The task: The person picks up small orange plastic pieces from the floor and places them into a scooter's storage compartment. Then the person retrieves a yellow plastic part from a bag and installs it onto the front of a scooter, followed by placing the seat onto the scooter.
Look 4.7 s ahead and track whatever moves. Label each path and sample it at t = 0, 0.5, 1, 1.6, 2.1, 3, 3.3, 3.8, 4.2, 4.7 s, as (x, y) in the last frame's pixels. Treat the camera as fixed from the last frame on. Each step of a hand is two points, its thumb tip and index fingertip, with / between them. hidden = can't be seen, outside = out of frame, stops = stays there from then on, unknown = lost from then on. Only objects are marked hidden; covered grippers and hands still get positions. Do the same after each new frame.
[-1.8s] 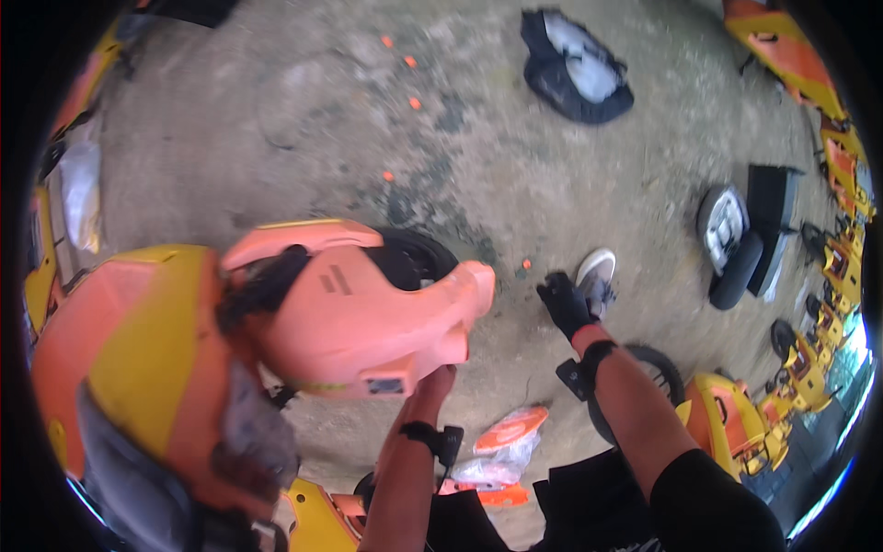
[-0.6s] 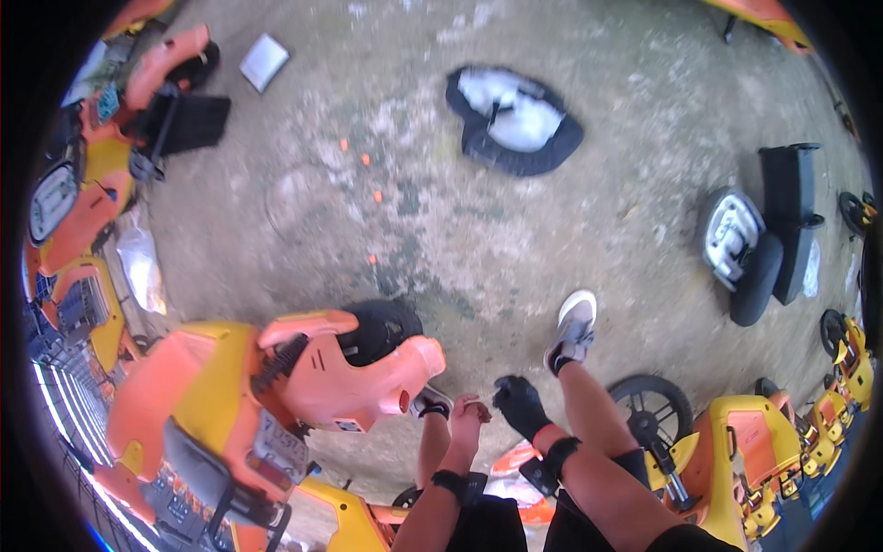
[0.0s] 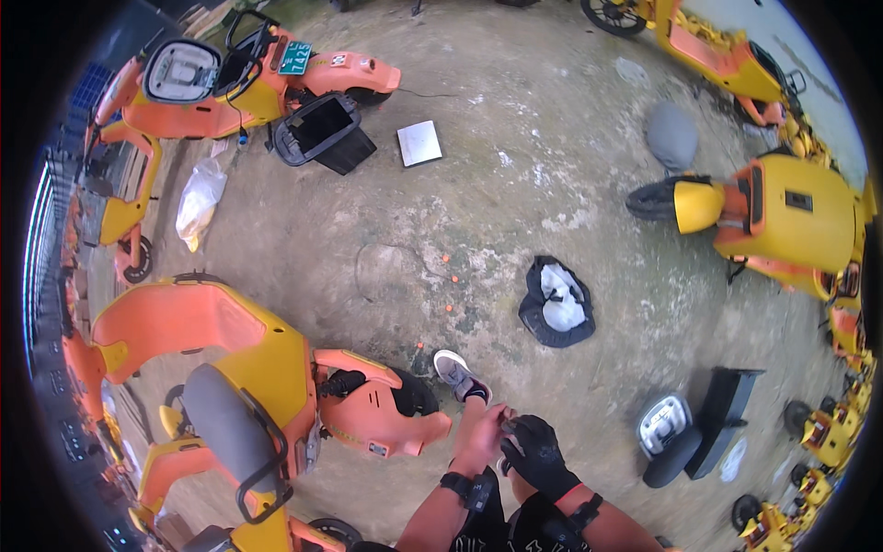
left hand: (501, 404)/(504, 415) (420, 338)/(428, 342) (397, 325)/(401, 318) (366, 332)/(370, 327) (362, 346)/(361, 339) (370, 341)/(355, 329) (407, 329)/(415, 319) (437, 348)/(443, 360) (435, 348)/(428, 356) (458, 330)/(461, 328)
right hand: (509, 444)/(512, 427) (472, 319)/(473, 314) (435, 301)/(436, 300) (432, 295)/(430, 283) (413, 311)/(412, 305) (395, 290)/(397, 290) (424, 329)/(418, 319) (455, 315)/(457, 303) (458, 312)/(455, 309) (460, 258)/(457, 258)

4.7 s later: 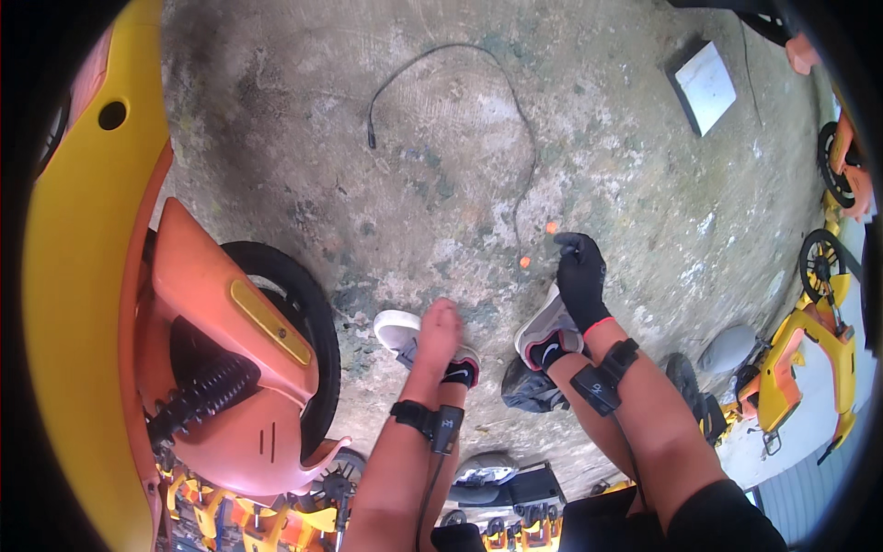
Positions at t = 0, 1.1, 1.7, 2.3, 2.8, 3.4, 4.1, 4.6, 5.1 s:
left hand: (450, 313)/(456, 316) (525, 265)/(514, 268) (488, 396)/(503, 412) unknown
right hand: (566, 252)/(561, 243) (562, 235)/(567, 230) (602, 361)/(602, 351) (694, 443)/(683, 441) (818, 295)/(806, 286) unknown

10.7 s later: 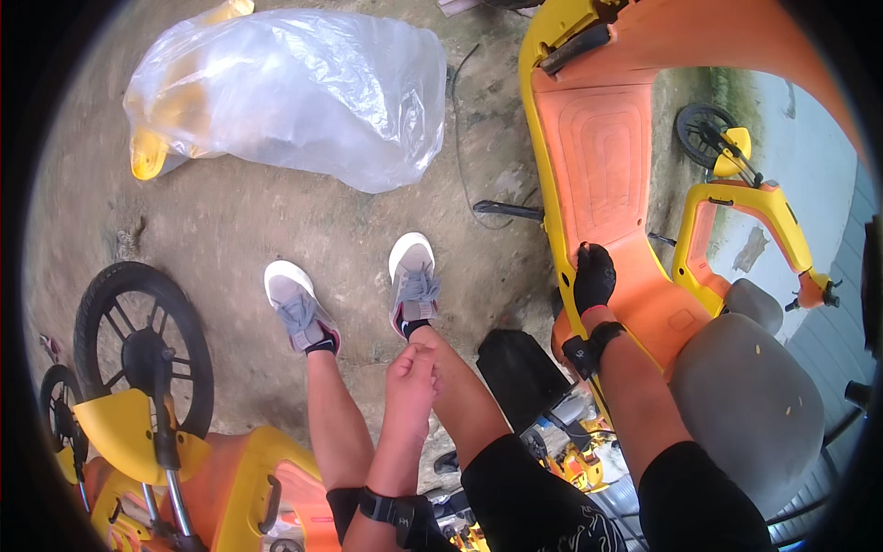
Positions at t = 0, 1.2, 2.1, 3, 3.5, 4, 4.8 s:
left hand: (430, 343)/(430, 364) (416, 336)/(415, 358) (392, 315)/(440, 299) (395, 325)/(430, 303) (358, 324)/(405, 304) (359, 328)/(381, 309) (389, 335)/(393, 318)
right hand: (584, 248)/(583, 252) (585, 251)/(608, 239) (486, 324)/(484, 308) (448, 348)/(433, 328) (424, 322)/(425, 314) (623, 222)/(625, 223) (637, 226)/(639, 225)

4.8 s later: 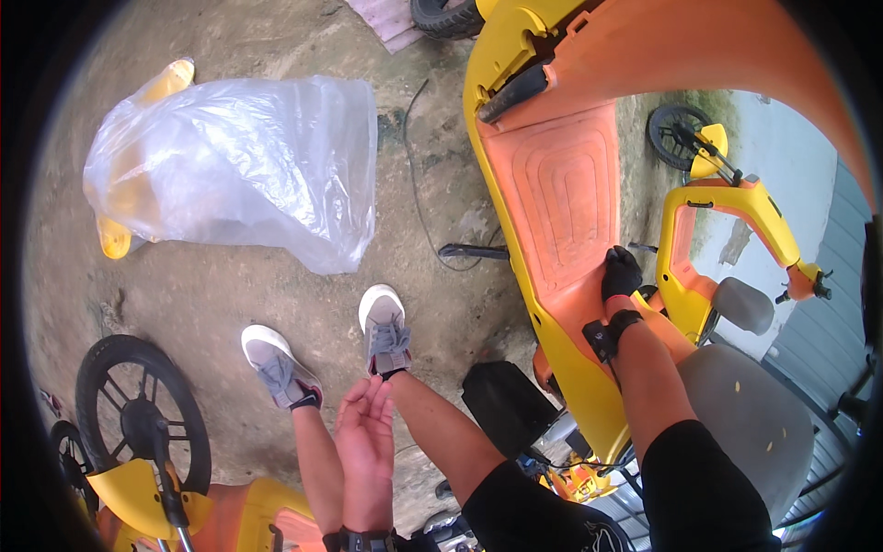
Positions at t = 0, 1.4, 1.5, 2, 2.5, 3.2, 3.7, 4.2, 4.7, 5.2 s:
clear plastic bag of yellow parts: (237, 167) (237, 167) (237, 167) (237, 167) (237, 167) (237, 167) (237, 167) (237, 167) (237, 167) (195, 179)
left hand: (359, 400)/(362, 383) (362, 396)/(361, 391) (361, 397)/(361, 391) (362, 400)/(363, 397) (376, 399)/(379, 399) (430, 410)/(434, 412) (394, 407)/(397, 409) (429, 414)/(434, 418) (388, 404)/(394, 404) (333, 407)/(297, 396)
right hand: (610, 251)/(614, 248) (612, 252)/(612, 254) (612, 253)/(612, 256) (608, 252)/(607, 234) (611, 252)/(608, 240) (609, 250)/(607, 240) (612, 251)/(608, 249) (611, 249)/(608, 246) (603, 225)/(600, 229) (272, 286)/(282, 277)

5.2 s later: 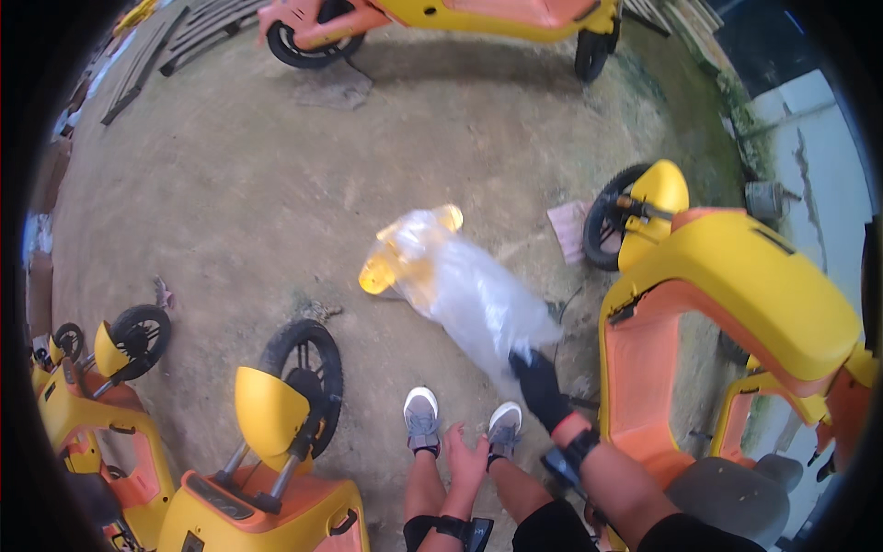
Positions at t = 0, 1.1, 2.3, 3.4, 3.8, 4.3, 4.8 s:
clear plastic bag of yellow parts: (462, 290) (518, 500) outside hidden hidden outside (646, 503)
left hand: (485, 438)/(465, 425) (588, 527)/(535, 546) unknown
right hand: (511, 358)/(510, 358) outside outside outside outside unknown

